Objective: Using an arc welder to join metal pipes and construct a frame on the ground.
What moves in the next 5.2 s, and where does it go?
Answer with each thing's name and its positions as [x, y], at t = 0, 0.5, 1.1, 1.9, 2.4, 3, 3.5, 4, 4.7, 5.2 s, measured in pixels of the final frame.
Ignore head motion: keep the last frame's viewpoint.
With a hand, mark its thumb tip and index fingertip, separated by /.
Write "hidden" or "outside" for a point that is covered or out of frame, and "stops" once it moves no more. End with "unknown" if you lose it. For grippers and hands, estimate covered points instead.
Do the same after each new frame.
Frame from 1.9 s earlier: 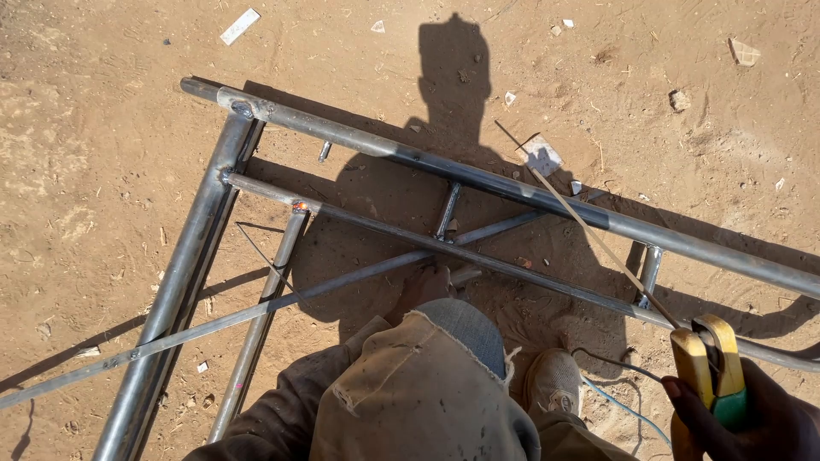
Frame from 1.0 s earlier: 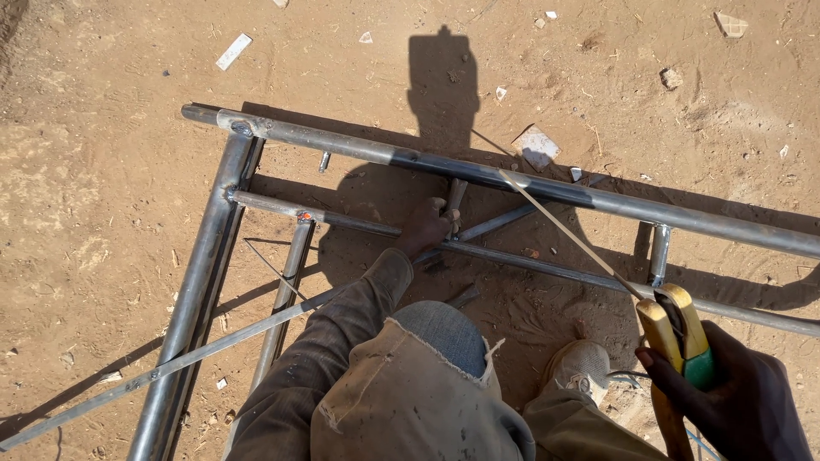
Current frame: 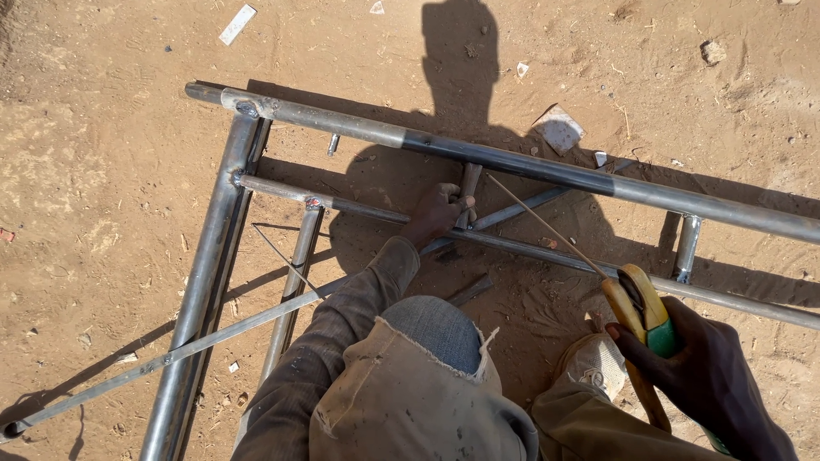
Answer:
yellow and green electrode holder with welding rod: [643, 320] [624, 303] [626, 303] [616, 299] [614, 303] [610, 301] [606, 294] [614, 285] [613, 286] [641, 306]
left hand: [475, 198]/[471, 208] [473, 197]/[470, 209] [474, 197]/[470, 213] [474, 199]/[471, 209] [473, 197]/[467, 210] [472, 200]/[463, 209] [474, 198]/[471, 209] [474, 198]/[471, 209] [462, 204]/[458, 199] [473, 218]/[445, 231]
right hand: [614, 333]/[647, 332] [594, 317]/[617, 295] [595, 318]/[620, 304] [589, 317]/[617, 308] [587, 324]/[619, 312] [585, 322]/[616, 308] [581, 316]/[609, 300] [587, 306]/[618, 303] [588, 307]/[621, 304] [609, 322]/[638, 292]

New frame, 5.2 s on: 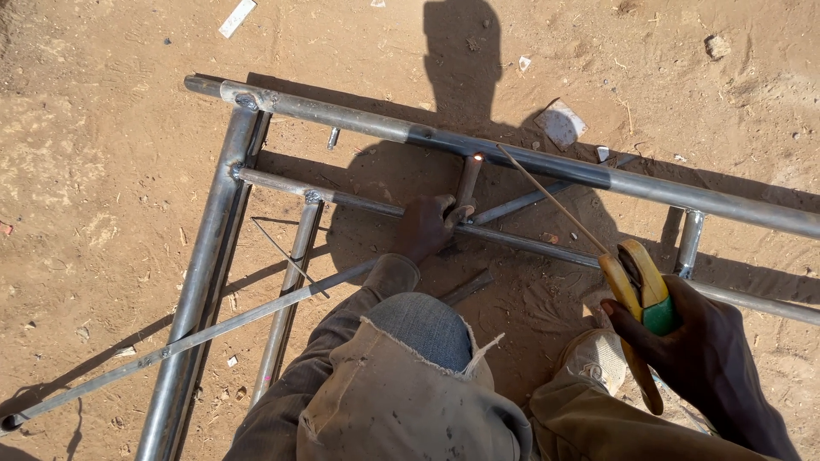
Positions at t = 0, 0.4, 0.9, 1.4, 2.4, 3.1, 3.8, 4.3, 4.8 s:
yellow and green electrode holder with welding rod: [642, 296] [650, 304] [670, 328] [786, 367] outside outside outside outside outside
short steel pipe piece: [468, 287] [468, 287] [468, 287] [468, 287] [749, 206] [691, 237] [693, 235] [710, 236] [709, 237]
left hand: [472, 209]/[444, 223] [472, 213]/[456, 223] [471, 215]/[459, 216] [480, 230]/[470, 221] [758, 221]/[730, 203] [691, 259]/[677, 237] [704, 255]/[680, 238] [732, 248]/[694, 238] [730, 249]/[700, 249]
right hand: [609, 312]/[639, 282] [616, 321]/[654, 326] [636, 340]/[677, 351] [737, 367]/[779, 410] outside outside outside outside outside

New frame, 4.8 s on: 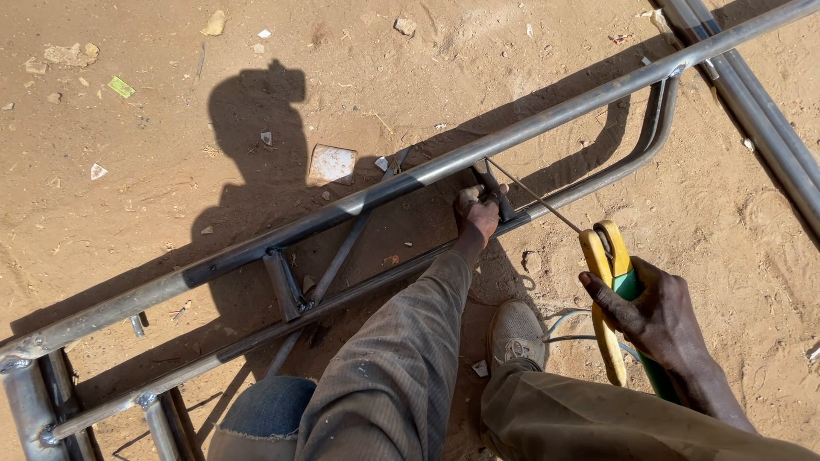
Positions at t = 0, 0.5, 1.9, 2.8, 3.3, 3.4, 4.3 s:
yellow and green electrode holder with welding rod: [612, 277] [631, 274] [619, 271] [628, 268] [617, 272] [616, 272] [608, 274]
left hand: [507, 186]/[493, 196] [505, 188]/[485, 190] [506, 187]/[487, 193] [495, 200]/[480, 190] [499, 201]/[502, 191] [502, 184]/[480, 191] [504, 187]/[494, 198]
right hand: [584, 281]/[609, 301] [602, 275]/[629, 298] [591, 277]/[623, 300] [601, 272]/[630, 297] [588, 276]/[615, 299] [589, 276]/[613, 296] [585, 283]/[610, 297]

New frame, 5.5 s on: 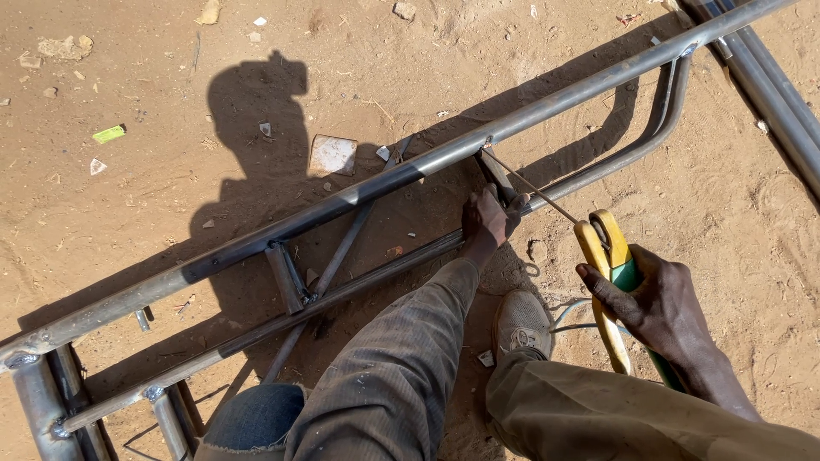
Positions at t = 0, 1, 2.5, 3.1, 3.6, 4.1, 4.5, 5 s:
yellow and green electrode holder with welding rod: [610, 265] [598, 267] [593, 262] stops
left hand: [527, 196]/[495, 193] [524, 203]/[505, 200] [520, 208]/[505, 209] [525, 199]/[504, 208] [506, 197]/[496, 203] [526, 202]/[503, 207] [511, 223]/[499, 210] [521, 204]/[502, 208]
right hand: [584, 275]/[617, 294] [575, 279]/[608, 286] [569, 271]/[602, 284] [568, 273]/[604, 288] [568, 275]/[602, 286] [568, 274]/[601, 282] [569, 271]/[603, 280] [567, 273]/[602, 275]

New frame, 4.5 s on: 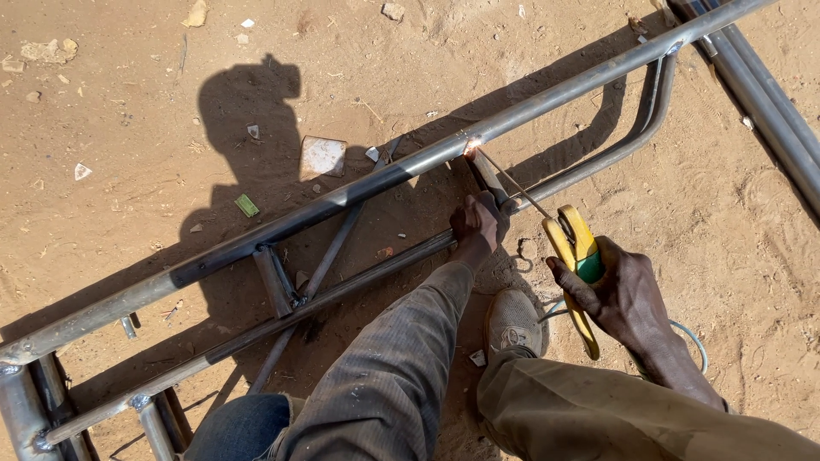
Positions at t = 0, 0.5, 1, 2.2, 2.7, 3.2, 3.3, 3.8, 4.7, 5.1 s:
left hand: [499, 222]/[487, 210] [508, 203]/[490, 207] [507, 206]/[491, 211] [473, 199]/[467, 201] [481, 198]/[484, 197] [488, 192]/[500, 196] [496, 199]/[498, 197] [487, 198]/[486, 207] [501, 194]/[489, 209] [488, 209]/[481, 203]

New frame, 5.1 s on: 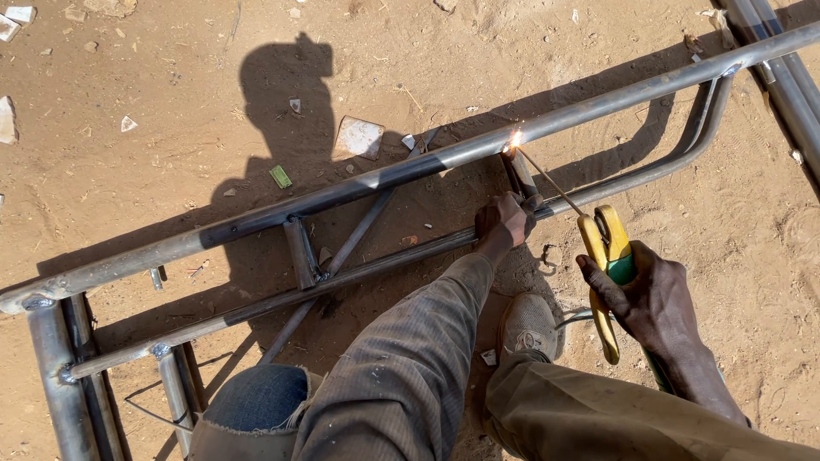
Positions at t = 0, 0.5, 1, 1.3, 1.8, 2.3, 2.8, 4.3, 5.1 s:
yellow and green electrode holder with welding rod: [609, 259] [607, 258] [613, 256] [609, 258] [612, 257] [611, 255] [603, 257] [599, 254] [365, 275]
right hand: [584, 264]/[618, 283] [583, 264]/[612, 278] [588, 262]/[621, 280] [584, 263]/[622, 286] [587, 260]/[620, 283] [587, 259]/[620, 282] [580, 263]/[615, 285] [575, 261]/[608, 282] [355, 298]/[378, 263]

